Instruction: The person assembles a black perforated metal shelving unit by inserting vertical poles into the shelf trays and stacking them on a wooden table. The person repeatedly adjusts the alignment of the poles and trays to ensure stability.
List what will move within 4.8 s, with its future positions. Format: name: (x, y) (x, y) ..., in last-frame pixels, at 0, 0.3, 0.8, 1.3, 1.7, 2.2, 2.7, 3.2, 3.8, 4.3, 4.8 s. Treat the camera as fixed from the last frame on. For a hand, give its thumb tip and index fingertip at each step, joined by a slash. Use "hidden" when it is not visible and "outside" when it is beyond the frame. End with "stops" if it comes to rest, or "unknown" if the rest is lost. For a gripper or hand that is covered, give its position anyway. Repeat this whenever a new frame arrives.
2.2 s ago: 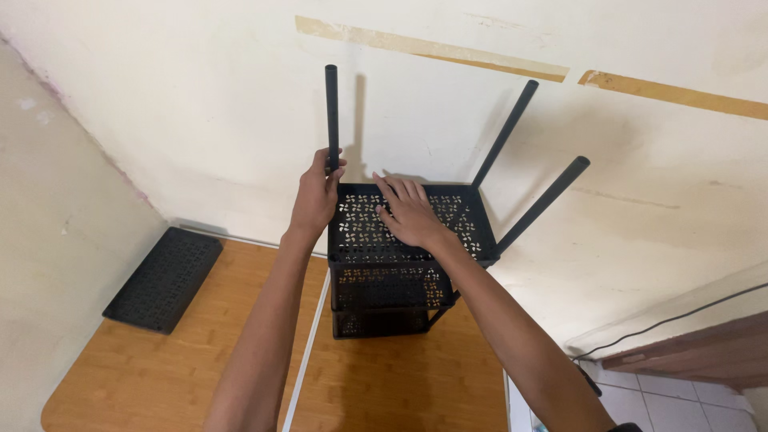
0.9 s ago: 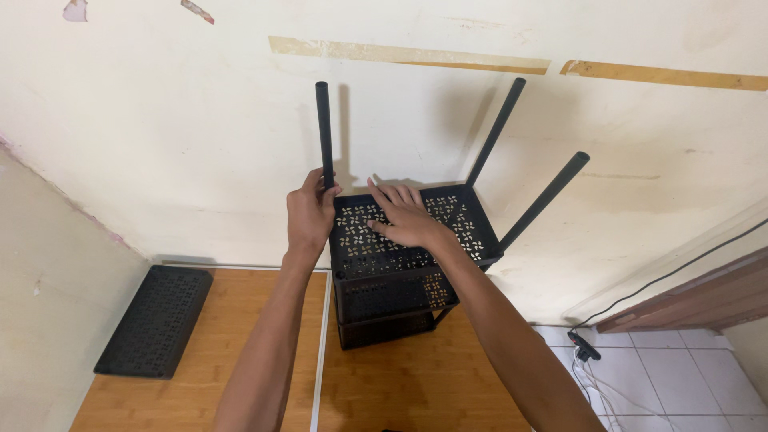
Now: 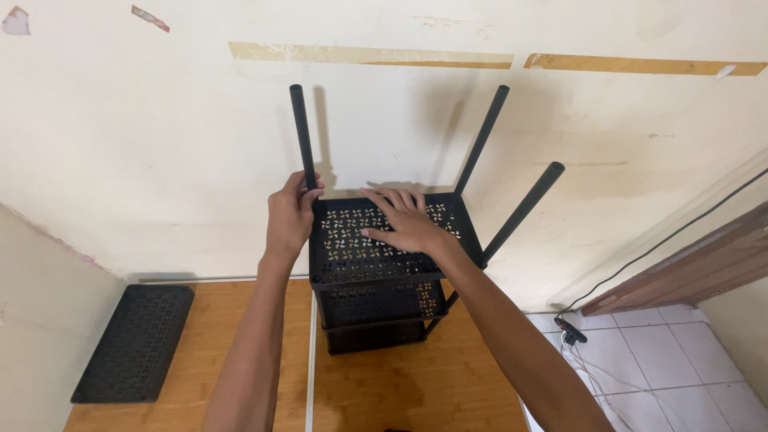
black pole: (305, 142) (304, 139) (301, 144) (296, 141) (294, 145) (287, 149) (289, 145) (289, 145) (291, 143) stops
left hand: (315, 188)/(315, 174) (312, 189)/(308, 173) (317, 194)/(313, 178) (317, 194)/(303, 185) (313, 199)/(306, 186) (308, 203)/(303, 192) (312, 198)/(306, 185) (311, 196)/(308, 177) (312, 198)/(309, 183) stops
right hand: (362, 234)/(365, 190) (360, 234)/(363, 191) (361, 241)/(360, 196) (361, 239)/(360, 196) (362, 241)/(358, 198) (376, 207)/(362, 202) (373, 221)/(358, 199) (368, 230)/(356, 196) stops

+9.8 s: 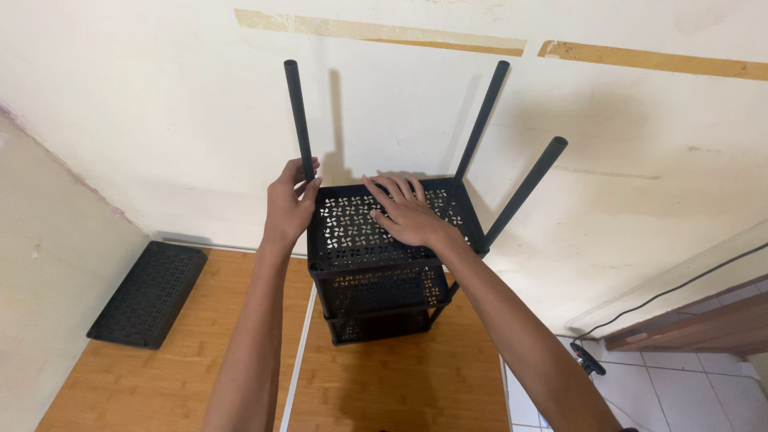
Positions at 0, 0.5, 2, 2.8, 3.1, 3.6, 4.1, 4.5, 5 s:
black pole: (300, 121) (302, 121) (295, 128) (166, 148) (121, 159) (126, 164) (125, 160) stops
black perforated tiered shelving unit: (389, 256) (389, 256) (385, 257) (307, 272) (283, 276) stops
left hand: (319, 175)/(314, 156) (317, 172)/(314, 156) (317, 177)/(315, 177) (206, 209)/(204, 212) (171, 218)/(171, 220) (159, 219)/(156, 207) (161, 213)/(153, 203) (160, 206)/(150, 205) (160, 214)/(146, 207)
right hand: (373, 212)/(365, 178) (372, 211)/(365, 179) (377, 200)/(357, 181) (292, 206)/(268, 202) (265, 210)/(240, 207) (265, 218)/(239, 207) (253, 235)/(240, 198) stops

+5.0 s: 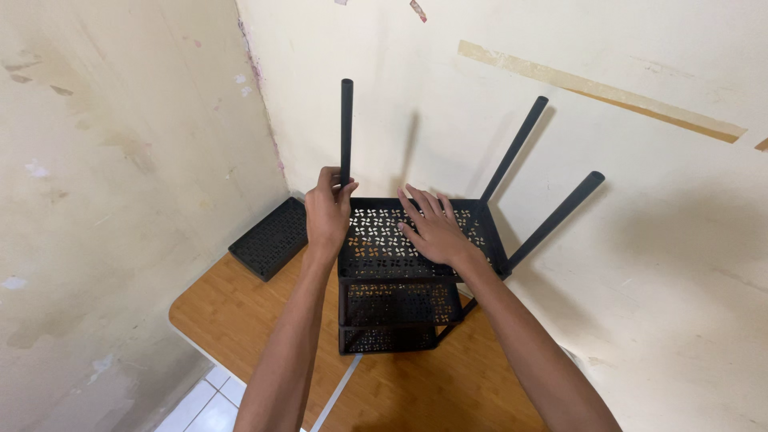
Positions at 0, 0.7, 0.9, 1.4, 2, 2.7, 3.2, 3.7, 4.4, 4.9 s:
black pole: (346, 136) (345, 140) (347, 140) (351, 137) (355, 138) (400, 144) (460, 146) (483, 143) stops
black perforated tiered shelving unit: (408, 268) (408, 268) (408, 268) (408, 268) (418, 273) (450, 280) (489, 289) (501, 289) stops
left hand: (351, 184)/(343, 175) (353, 188)/(345, 172) (350, 192)/(342, 182) (358, 190)/(348, 185) (362, 192)/(360, 192) (401, 196)/(395, 196) (454, 197)/(452, 197) (474, 187)/(475, 181) (479, 189)/(474, 180) (484, 184)/(481, 168)
right hand: (400, 224)/(399, 189) (402, 224)/(401, 191) (402, 225)/(401, 192) (404, 225)/(404, 192) (438, 226)/(445, 192) (509, 222)/(531, 204) (560, 240)/(587, 225) (551, 255)/(594, 242) (528, 250)/(552, 222) (528, 252)/(550, 223)

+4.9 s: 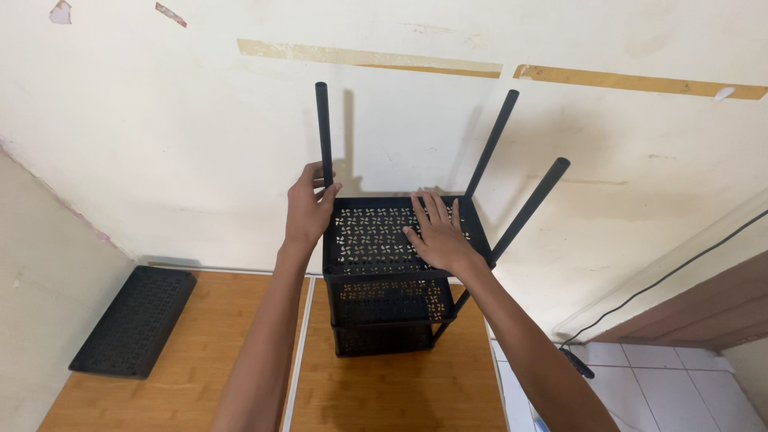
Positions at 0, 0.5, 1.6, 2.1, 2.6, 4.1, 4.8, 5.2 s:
left hand: (339, 181)/(329, 165) (330, 180)/(327, 164) (331, 193)/(323, 183) (330, 194)/(324, 182) (335, 193)/(324, 185) (335, 187)/(331, 167) (332, 190)/(324, 174) (330, 191)/(320, 175)
right hand: (406, 228)/(415, 193) (383, 224)/(384, 194) (385, 219)/(385, 193) (384, 219)/(384, 194) (386, 221)/(386, 196) (386, 222)/(385, 198) (386, 220)/(385, 197) (390, 225)/(387, 190)

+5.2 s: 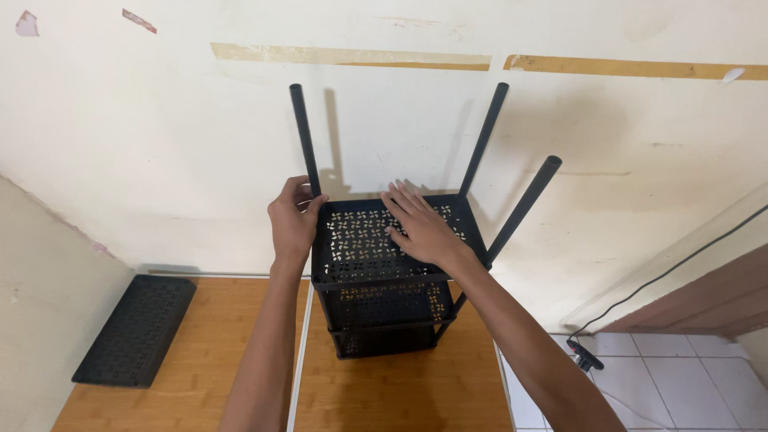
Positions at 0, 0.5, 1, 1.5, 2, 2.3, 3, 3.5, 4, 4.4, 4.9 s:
black pole: (306, 140) (309, 141) (310, 139) (307, 140) (307, 140) (309, 139) (308, 139) (308, 141) (306, 145) (288, 137) (302, 165)
left hand: (322, 197)/(312, 180) (325, 195)/(313, 187) (325, 193)/(315, 182) (328, 193)/(316, 183) (325, 193)/(315, 186) (326, 192)/(316, 183) (327, 192)/(316, 184) (327, 193)/(314, 183) (326, 195)/(313, 188) (325, 193)/(306, 185) (269, 213)/(274, 200)
right hand: (387, 228)/(383, 192) (400, 231)/(401, 196) (388, 246)/(402, 195) (387, 247)/(390, 206) (388, 246)/(391, 208) (388, 246)/(391, 209) (388, 245)/(393, 209) (388, 245)/(390, 207) (387, 245)/(391, 198) (387, 246)/(393, 198) (343, 213)/(351, 156)

